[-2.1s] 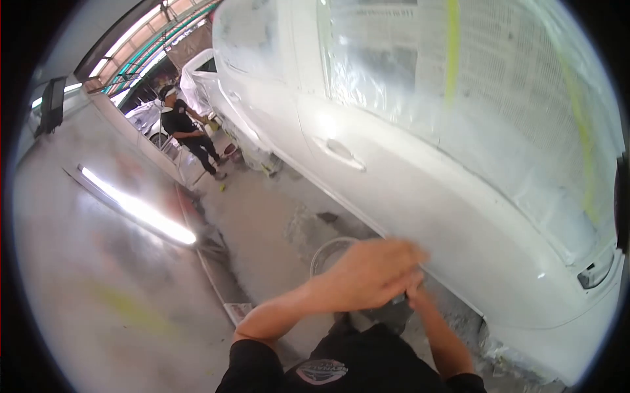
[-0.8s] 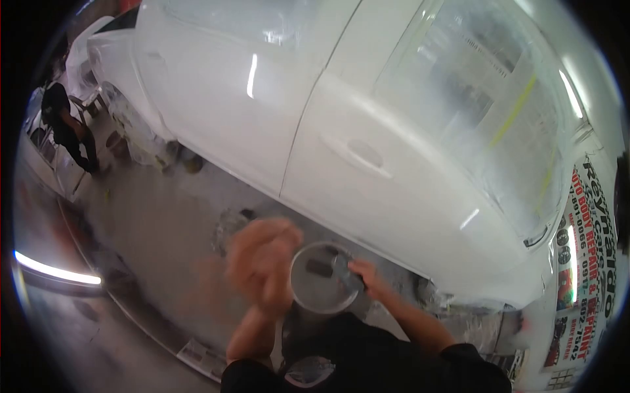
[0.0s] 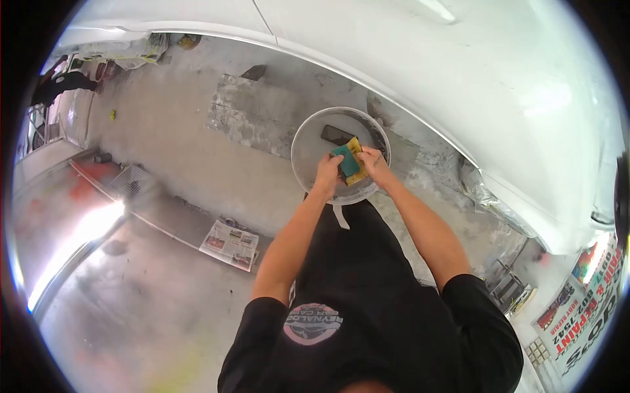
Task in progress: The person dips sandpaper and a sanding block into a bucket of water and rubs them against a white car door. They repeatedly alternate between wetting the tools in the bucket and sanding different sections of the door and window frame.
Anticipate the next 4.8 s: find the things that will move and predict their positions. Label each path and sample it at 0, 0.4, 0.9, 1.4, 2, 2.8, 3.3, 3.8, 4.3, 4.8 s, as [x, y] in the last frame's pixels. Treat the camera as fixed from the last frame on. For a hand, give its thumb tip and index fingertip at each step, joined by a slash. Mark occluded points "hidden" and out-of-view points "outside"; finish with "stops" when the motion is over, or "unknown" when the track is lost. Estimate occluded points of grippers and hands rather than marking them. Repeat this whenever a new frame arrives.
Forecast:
grey sandpaper sheet with yellow backing: [356, 163] [346, 177] [342, 177] [343, 191] [282, 151] hidden hidden hidden hidden hidden
green sanding block: [345, 160] [339, 166] [325, 168] stops
left hand: [341, 155]/[342, 151] [334, 166]/[335, 163] [330, 178]/[334, 169] [335, 181]/[346, 171] [264, 162]/[285, 120] unknown
right hand: [358, 156]/[353, 147] [347, 160]/[345, 151] [351, 170]/[354, 147] [356, 204]/[356, 179] [319, 165]/[298, 142] [510, 3]/outside unknown

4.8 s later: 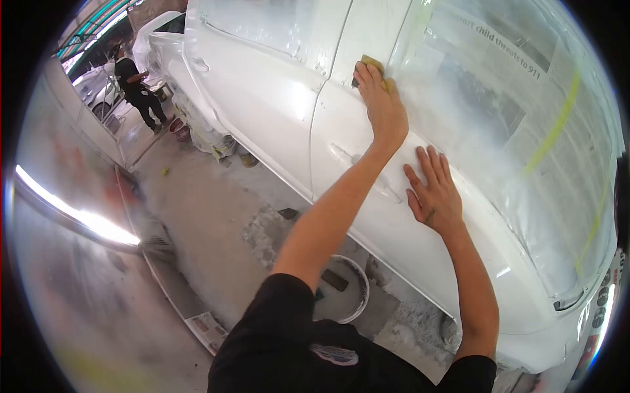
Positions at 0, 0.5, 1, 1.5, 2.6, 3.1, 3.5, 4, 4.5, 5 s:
grey sandpaper sheet with yellow backing: [372, 72] [350, 50] [361, 64] [373, 178] [355, 63] [349, 13] [351, 32] [338, 69] [359, 29] [355, 77]
left hand: [388, 81]/[368, 66] [370, 55]/[343, 45] [375, 65]/[353, 55] [381, 207]/[380, 174] [251, 274]/[252, 277] [242, 280]/[245, 282] [240, 279]/[243, 282] [238, 289]/[241, 291] [238, 290]/[240, 292] [240, 293]/[243, 296]
right hand: [411, 192]/[407, 169] [412, 193]/[409, 169] [411, 188]/[408, 165] [382, 172]/[378, 173] [348, 67]/[364, 61] [341, 16]/[356, 14] [343, 31]/[356, 28] [334, 70]/[344, 57] [351, 30]/[367, 27] [353, 77]/[361, 66]

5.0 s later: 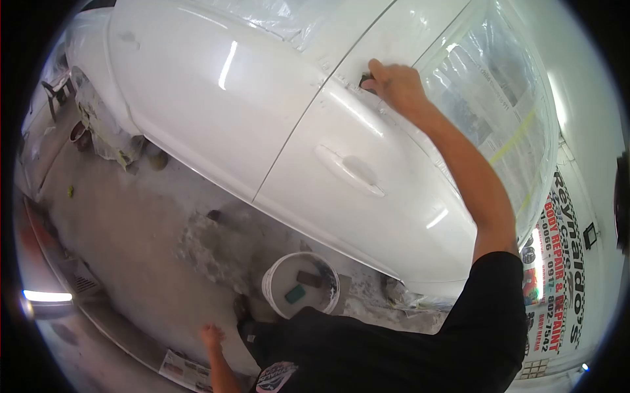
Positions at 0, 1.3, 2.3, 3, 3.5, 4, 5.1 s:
grey sandpaper sheet with yellow backing: [367, 81] [390, 79] [441, 24] [357, 58] [378, 35] [346, 37] [314, 46]
left hand: [210, 323]/[214, 325] [209, 321]/[211, 321] [205, 321]/[206, 322] [206, 313]/[208, 314] [203, 320]/[205, 321] [206, 322]/[209, 322] [202, 326]/[205, 326]
right hand: [365, 81]/[378, 72] [383, 78]/[397, 76] [433, 17]/[444, 24] [353, 61]/[369, 55] [372, 33]/[386, 35] [343, 37]/[357, 30] [310, 51]/[325, 42]

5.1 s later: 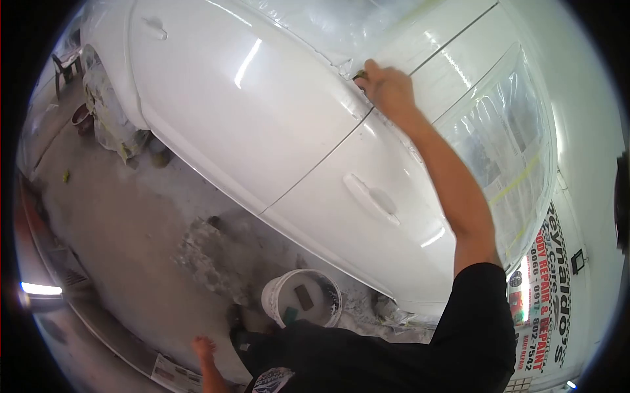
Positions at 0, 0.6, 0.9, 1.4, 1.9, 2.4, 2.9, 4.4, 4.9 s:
grey sandpaper sheet with yellow backing: [360, 78] [398, 82] [406, 76] [378, 88] [430, 36] [380, 62] [380, 88] [384, 251] [343, 322]
left hand: [202, 335]/[204, 336] [204, 326]/[207, 327] [204, 323]/[206, 323] [202, 325]/[204, 327] [199, 323]/[202, 324] [200, 326]/[202, 327] [201, 326]/[197, 323] [381, 245]/[378, 230] [332, 317]/[330, 303]
right hand: [356, 81]/[371, 75] [390, 75]/[403, 70] [391, 77]/[400, 70] [375, 88]/[390, 83] [421, 24]/[433, 27] [377, 57]/[387, 54] [379, 82]/[385, 71] [402, 240]/[391, 235] [366, 320]/[361, 313]

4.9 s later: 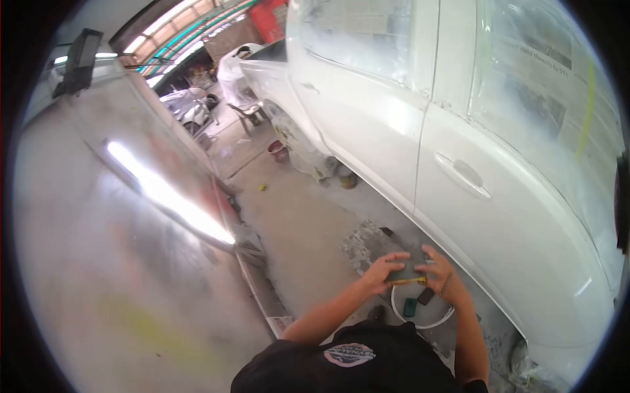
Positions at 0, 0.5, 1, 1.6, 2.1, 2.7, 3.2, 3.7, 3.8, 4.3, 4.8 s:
grey sandpaper sheet with yellow backing: [408, 270] [431, 279] [402, 265] [366, 247] [379, 274] [389, 281] [396, 278] [387, 278] stops
left hand: [401, 264]/[408, 254] [407, 302]/[412, 276] [283, 274]/[281, 238] [359, 245]/[364, 247] [373, 269]/[384, 267] [385, 278]/[391, 279] [390, 276]/[394, 276] [382, 276]/[393, 275] stops
right hand: [427, 276]/[420, 261] [444, 278]/[446, 287] [414, 278]/[413, 283] [374, 243]/[383, 233] [394, 273]/[395, 275] [402, 277]/[402, 278] [408, 278]/[406, 279] [398, 280]/[397, 278] [395, 281]/[396, 278] [397, 282]/[399, 279] [401, 277]/[399, 277]

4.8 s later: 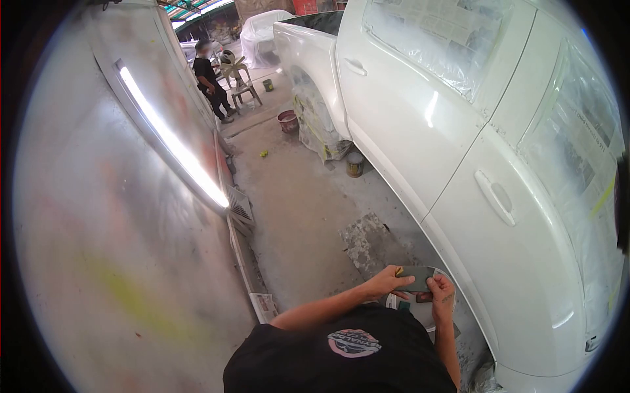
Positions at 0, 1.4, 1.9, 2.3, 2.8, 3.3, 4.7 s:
grey sandpaper sheet with yellow backing: [415, 279] hidden [422, 310] [432, 290] [397, 257] [392, 263] [392, 272]
left hand: [413, 278]/[418, 277] [407, 314]/[409, 310] [428, 300]/[427, 304] [430, 289]/[425, 293] [391, 258]/[394, 260] [392, 256]/[395, 259] [392, 263]/[396, 267]
right hand: [430, 279]/[426, 279] [419, 315]/[421, 312] [430, 310]/[430, 309] [442, 293]/[440, 296] [404, 265]/[406, 267] [400, 267]/[401, 268] [400, 273]/[402, 273]

